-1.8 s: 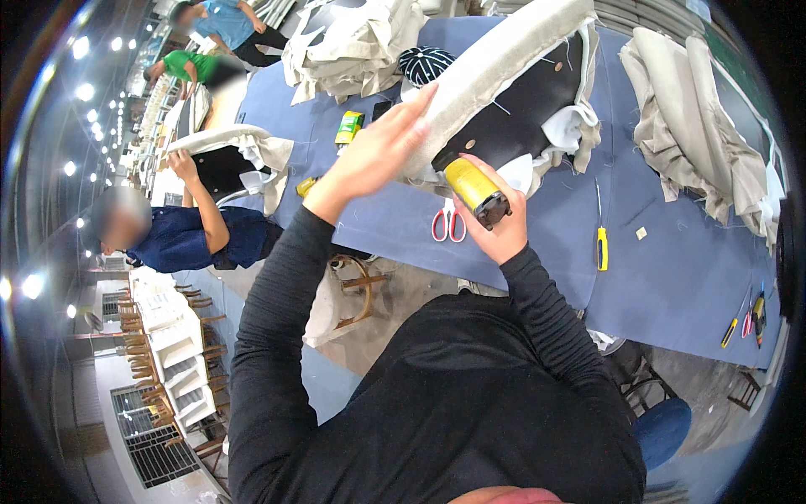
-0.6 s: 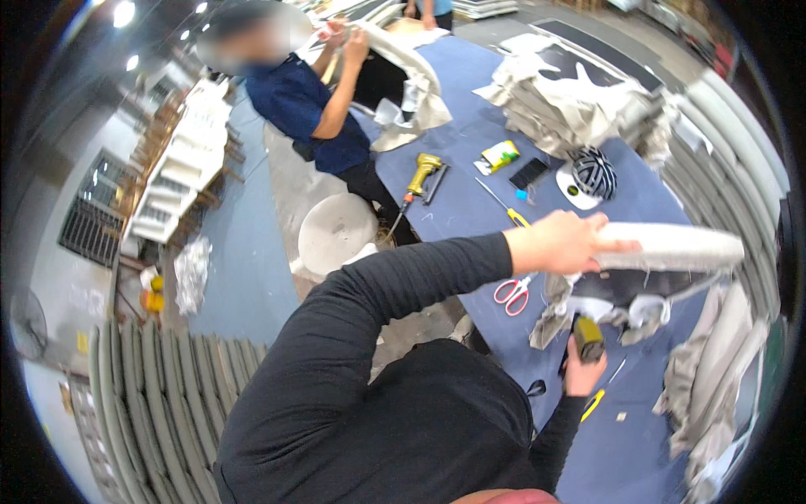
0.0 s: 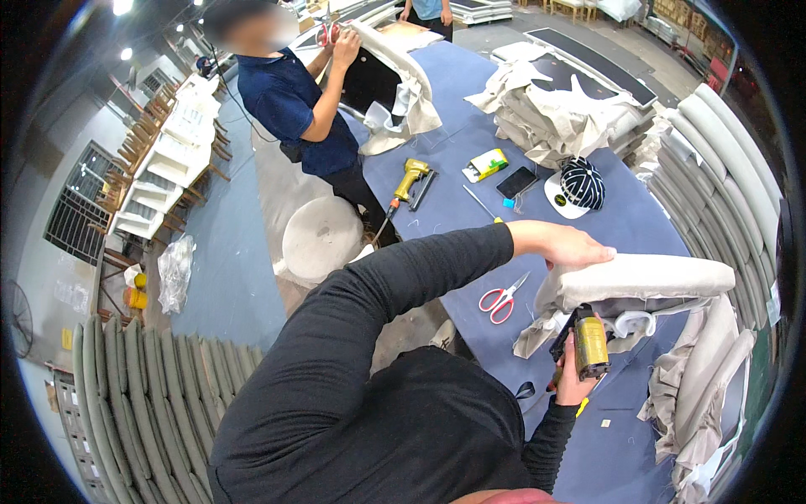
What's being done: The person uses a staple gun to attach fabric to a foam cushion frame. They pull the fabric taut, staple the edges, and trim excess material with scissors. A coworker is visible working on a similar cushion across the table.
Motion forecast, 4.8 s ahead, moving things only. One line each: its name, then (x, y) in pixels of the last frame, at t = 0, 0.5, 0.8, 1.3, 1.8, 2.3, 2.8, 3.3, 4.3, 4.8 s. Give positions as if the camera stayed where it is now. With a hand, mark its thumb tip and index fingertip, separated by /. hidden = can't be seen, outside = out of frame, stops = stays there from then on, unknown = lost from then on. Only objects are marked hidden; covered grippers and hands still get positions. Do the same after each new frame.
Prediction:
beige upholstered cushion with black backing: (636, 296) (620, 267) (526, 187) (477, 178) (494, 184) (450, 179) stops
yellow pneumatic staple gun: (588, 341) (554, 361) (538, 380) stops
beige cushion with black backing and loose fabric: (378, 83) (378, 83) (378, 83) (378, 83) (378, 83) (378, 83) (378, 83) (378, 83) (406, 86) (408, 103)
left hand: (613, 253)/(600, 258) (562, 266)/(588, 216) (523, 231)/(544, 202) (495, 295)/(500, 294) (414, 191)/(413, 177) (420, 209)/(416, 182) (421, 211)/(417, 182) (420, 210)/(418, 182) (409, 195)/(416, 179) (391, 48)/(389, 53)
right hand: (569, 337)/(592, 319) (536, 376)/(557, 350) (570, 314)/(593, 297) (513, 303)/(536, 291) (517, 288)/(542, 281) (478, 286)/(500, 278) (478, 287)/(501, 279) (421, 87)/(430, 72) (409, 59)/(416, 44) (401, 65)/(406, 47)

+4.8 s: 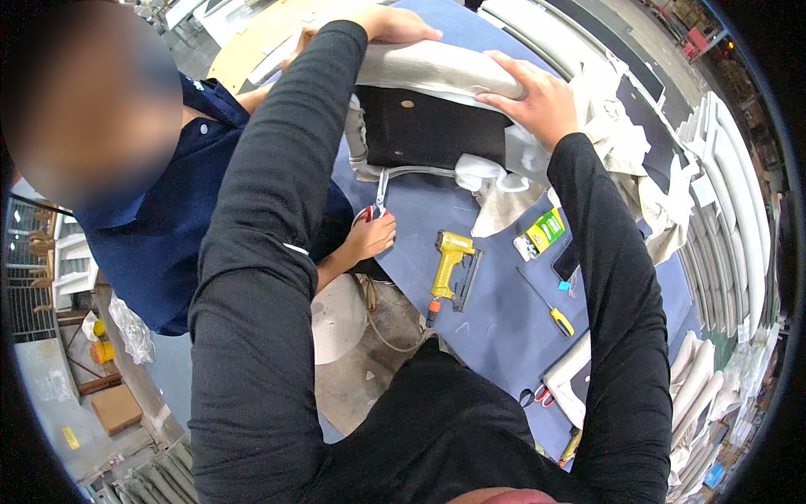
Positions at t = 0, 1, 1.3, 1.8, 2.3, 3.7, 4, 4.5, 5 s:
beige cushion with black backing and loose fabric: (438, 126) (439, 118) (438, 116) (465, 98) stops
left hand: (436, 35)/(420, 39) (424, 126)/(436, 84) (432, 197)/(426, 175) (429, 288)/(422, 255) (435, 287)/(415, 253) (434, 316)/(422, 324) (437, 317)/(426, 325) (444, 276)/(436, 269) (441, 273)/(438, 254)
right hand: (479, 97)/(488, 55) (471, 83)/(479, 40) (478, 84)/(488, 43) (477, 156)/(466, 117) (497, 377)/(530, 351) (519, 394)/(530, 382) (519, 391)/(529, 378) (524, 383)/(527, 375) (564, 206)/(565, 184)

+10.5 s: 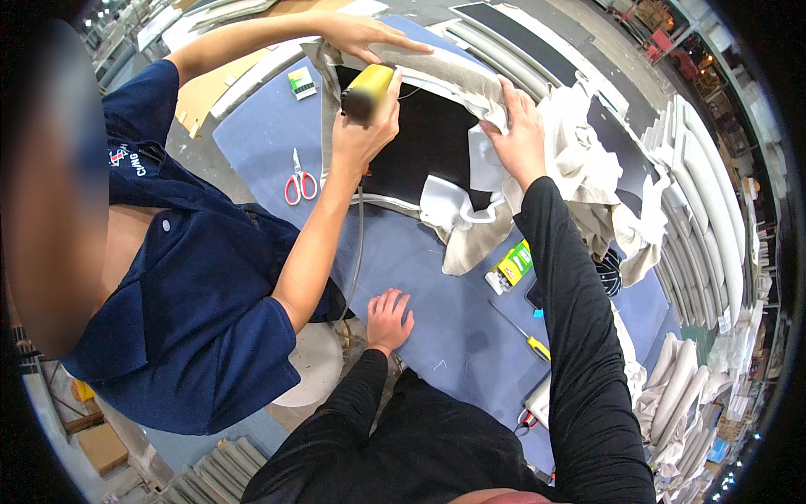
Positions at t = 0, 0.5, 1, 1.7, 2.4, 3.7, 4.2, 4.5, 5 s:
left hand: (410, 314)/(407, 296) (409, 313)/(407, 296) (409, 313)/(407, 296) (409, 314)/(406, 298) (399, 44)/(422, 46) (430, 305)/(413, 329) stops

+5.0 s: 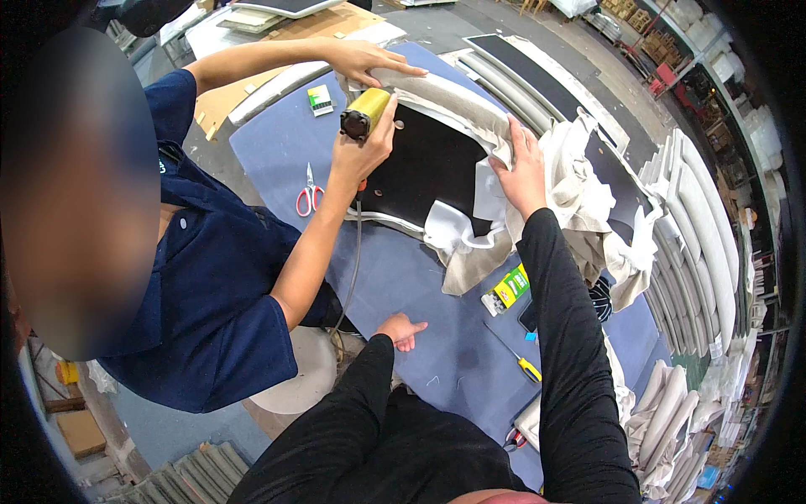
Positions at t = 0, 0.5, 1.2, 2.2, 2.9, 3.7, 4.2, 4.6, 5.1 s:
right hand: (494, 161)/(511, 116) (493, 160)/(511, 115) (433, 87)/(445, 70) (423, 103)/(434, 77) (409, 101)/(398, 52) (410, 98)/(414, 60) (413, 95)/(404, 56) (406, 92)/(385, 53) (396, 81)/(395, 44)

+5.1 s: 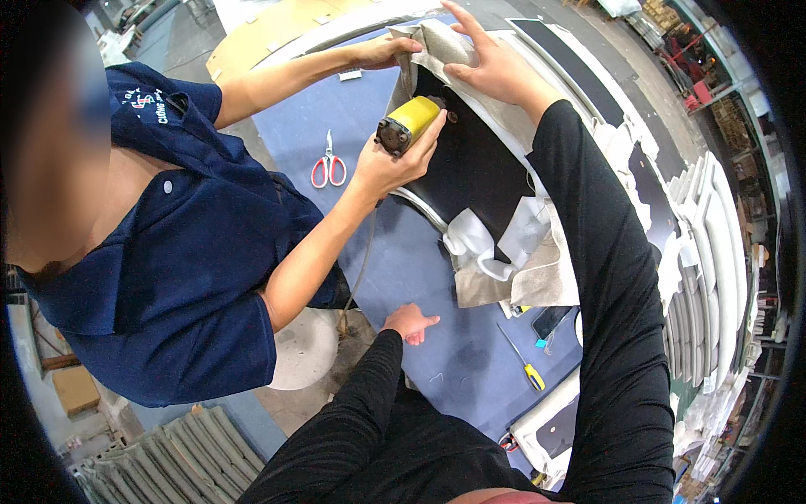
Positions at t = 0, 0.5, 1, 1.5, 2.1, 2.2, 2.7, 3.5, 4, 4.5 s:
right hand: (441, 54)/(444, 11) (436, 62)/(466, 38) (496, 115)/(517, 80) (488, 114)/(510, 82) (482, 111)/(508, 80) (482, 111)/(508, 80) (484, 110)/(509, 81) (484, 111)/(511, 79) (486, 111)/(513, 80) (490, 114)/(516, 83)

